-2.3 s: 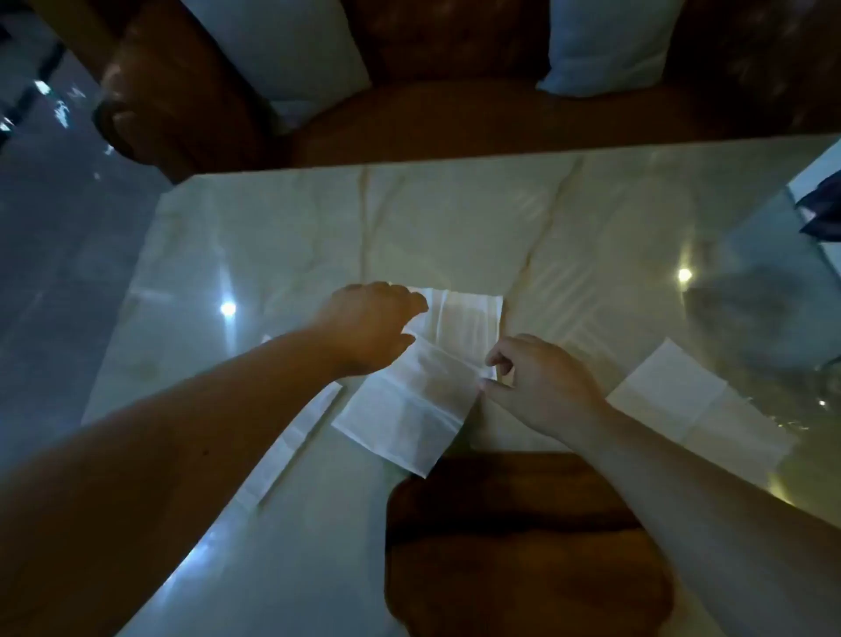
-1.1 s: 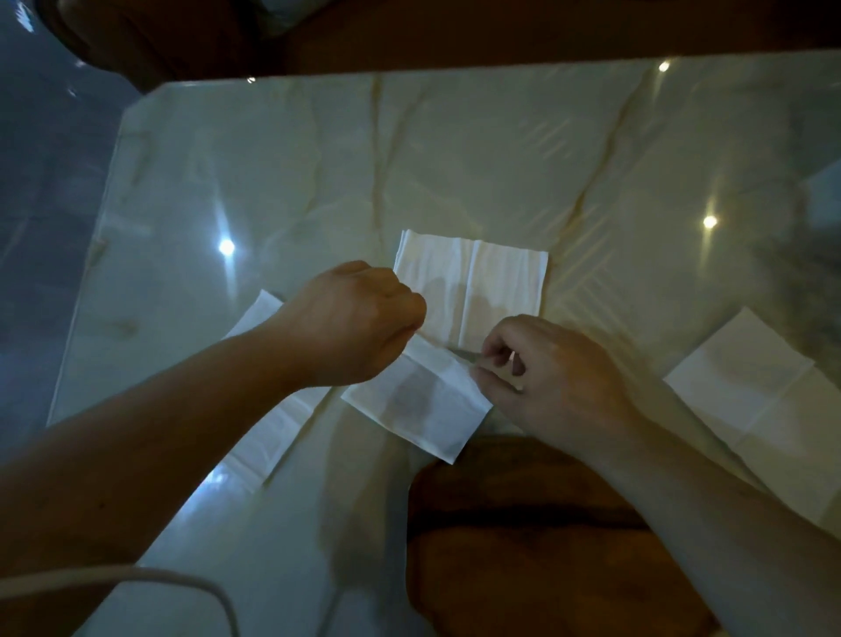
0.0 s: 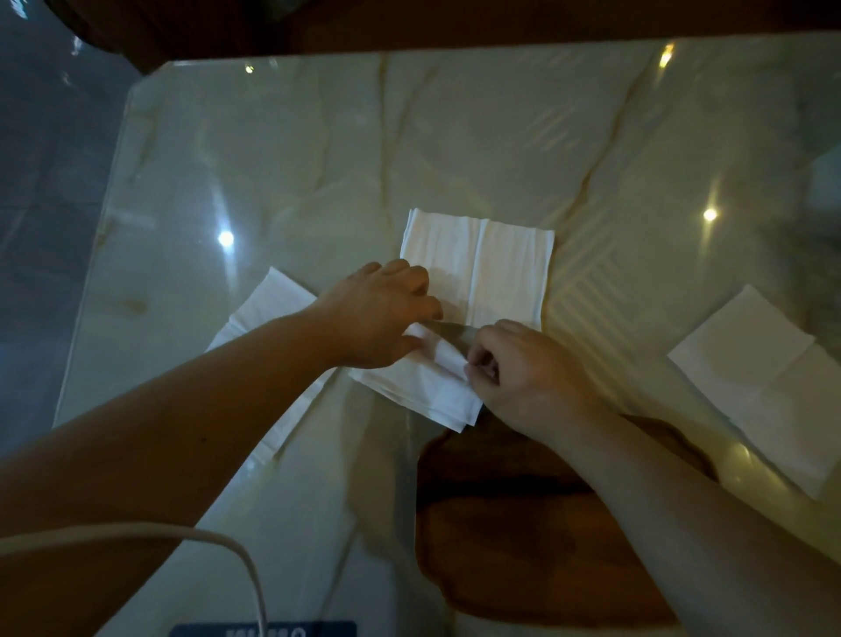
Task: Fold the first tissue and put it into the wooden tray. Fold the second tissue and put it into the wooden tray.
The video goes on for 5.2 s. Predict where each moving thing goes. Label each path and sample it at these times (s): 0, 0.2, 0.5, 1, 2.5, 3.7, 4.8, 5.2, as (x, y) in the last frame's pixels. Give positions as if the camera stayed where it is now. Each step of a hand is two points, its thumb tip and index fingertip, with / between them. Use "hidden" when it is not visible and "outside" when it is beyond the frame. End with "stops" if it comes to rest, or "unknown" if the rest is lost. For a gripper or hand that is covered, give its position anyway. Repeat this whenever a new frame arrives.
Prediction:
white paper tissue: (418, 378) (438, 370) (468, 385) (554, 537) (573, 518) stops
white paper tissue: (269, 361) (269, 361) (269, 361) (269, 361) (269, 361) (278, 419) (301, 415) (428, 461)
left hand: (431, 338)/(446, 309) (427, 333)/(430, 325) (409, 341)/(414, 340) (500, 494)/(507, 510) (211, 348)/(193, 330) (234, 387)/(239, 375) (255, 387)/(253, 390) (382, 428)/(378, 432)
right hand: (465, 362)/(472, 365) (478, 352)/(482, 353) (523, 377)/(529, 358) (622, 524)/(627, 551) (355, 347)/(368, 334) (301, 394)/(297, 392) (333, 387)/(340, 388) (476, 429)/(487, 434)

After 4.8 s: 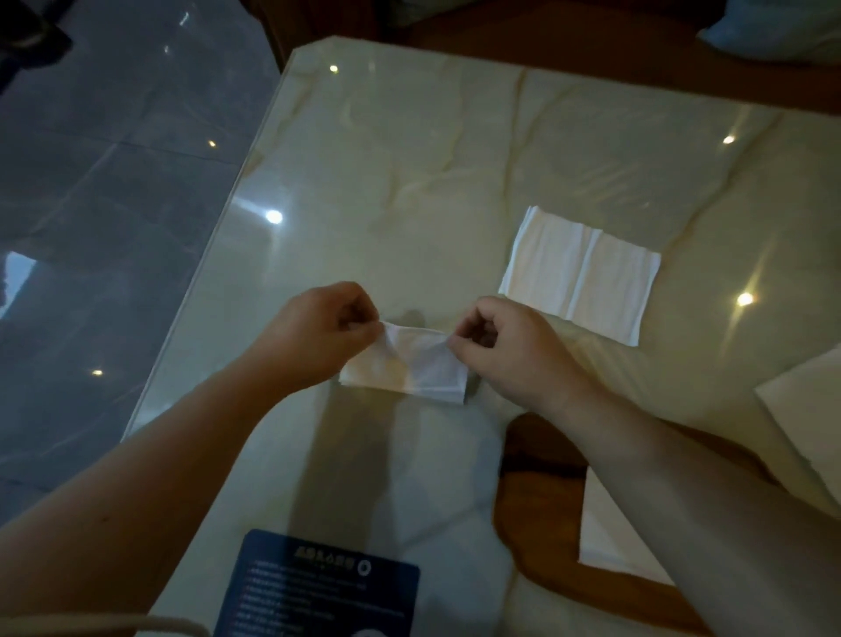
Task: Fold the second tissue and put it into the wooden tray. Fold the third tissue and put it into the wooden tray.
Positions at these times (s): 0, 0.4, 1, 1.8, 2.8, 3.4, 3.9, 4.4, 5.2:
white paper tissue: (407, 361) (530, 422) (644, 522) (632, 523) stops
white paper tissue: (581, 274) (581, 274) (581, 274) (581, 274) (577, 273) (584, 289) (599, 320) (599, 329) (603, 331)
left hand: (378, 324)/(375, 326) (505, 380)/(505, 380) (632, 471)/(641, 482) (616, 435)/(601, 420) (543, 210)/(534, 196) (515, 311)/(503, 314) (561, 300)/(569, 208) (571, 352)/(542, 338) (555, 294)/(551, 297)
right hand: (449, 340)/(458, 342) (592, 400)/(605, 405) (727, 498)/(727, 496) (721, 486)/(734, 481) (626, 316)/(632, 322) (632, 241)/(642, 246) (629, 285)/(636, 286) (624, 324)/(633, 329) (634, 318)/(643, 318)

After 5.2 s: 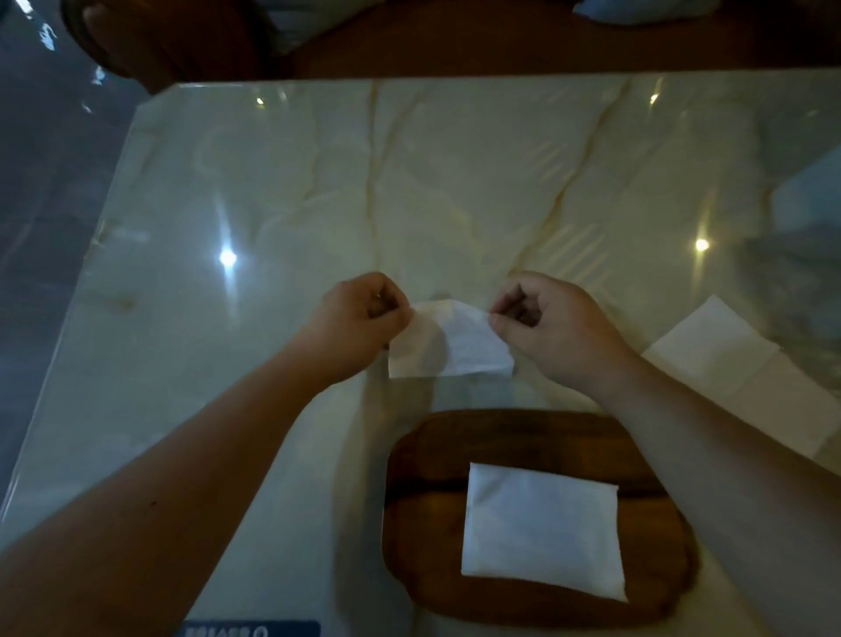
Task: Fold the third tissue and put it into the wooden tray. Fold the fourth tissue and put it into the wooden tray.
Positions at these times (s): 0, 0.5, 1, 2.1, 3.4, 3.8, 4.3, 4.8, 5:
white paper tissue: (449, 340) (543, 498) (567, 547) (678, 553) stops
white paper tissue: (746, 378) (746, 378) (746, 378) (714, 384) (728, 427) (729, 438) (700, 430) (706, 428) (724, 413)
left hand: (409, 308)/(405, 313) (472, 408)/(474, 415) (504, 459)/(503, 467) (668, 349)/(642, 328) (744, 386)/(745, 381) (738, 457)/(725, 438) (684, 388)/(670, 374) (687, 385)/(685, 385) (710, 380)/(724, 385)
right hand: (487, 318)/(494, 317) (601, 431)/(603, 431) (603, 483)/(603, 474) (820, 416)/outside (818, 406)/outside (815, 466)/(806, 461) (786, 410)/(787, 401) (784, 398)/(784, 394) (816, 399)/(837, 402)

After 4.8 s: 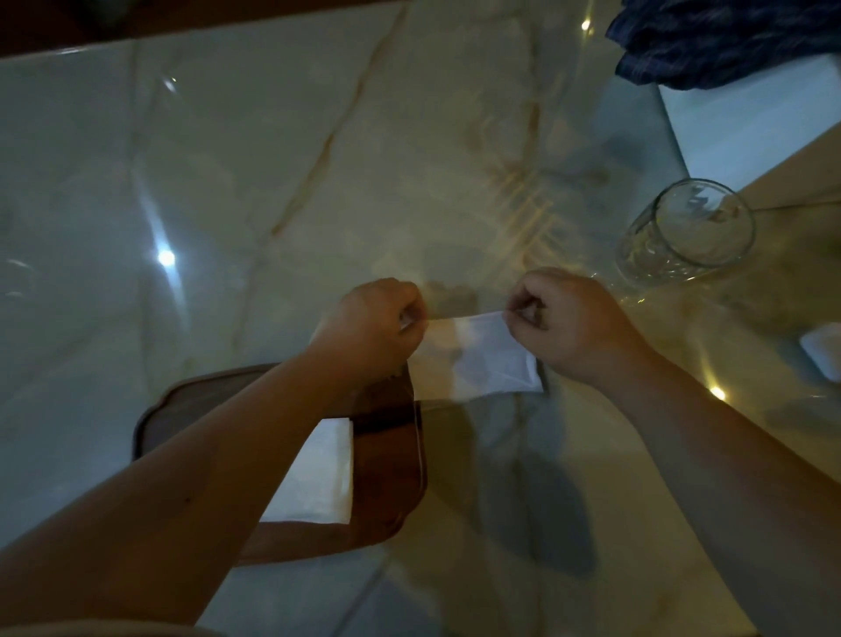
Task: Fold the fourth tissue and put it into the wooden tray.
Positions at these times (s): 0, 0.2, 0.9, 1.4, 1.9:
white paper tissue: (473, 356) (449, 341) (233, 485) (237, 483) (247, 477)
left hand: (424, 317)/(424, 318) (401, 309)/(401, 312) (211, 421)/(208, 421) (226, 428)/(220, 426) (231, 422)/(232, 420)
right hand: (510, 316)/(511, 312) (502, 312)/(509, 313) (315, 424)/(310, 415) (312, 427)/(317, 426) (321, 421)/(330, 419)

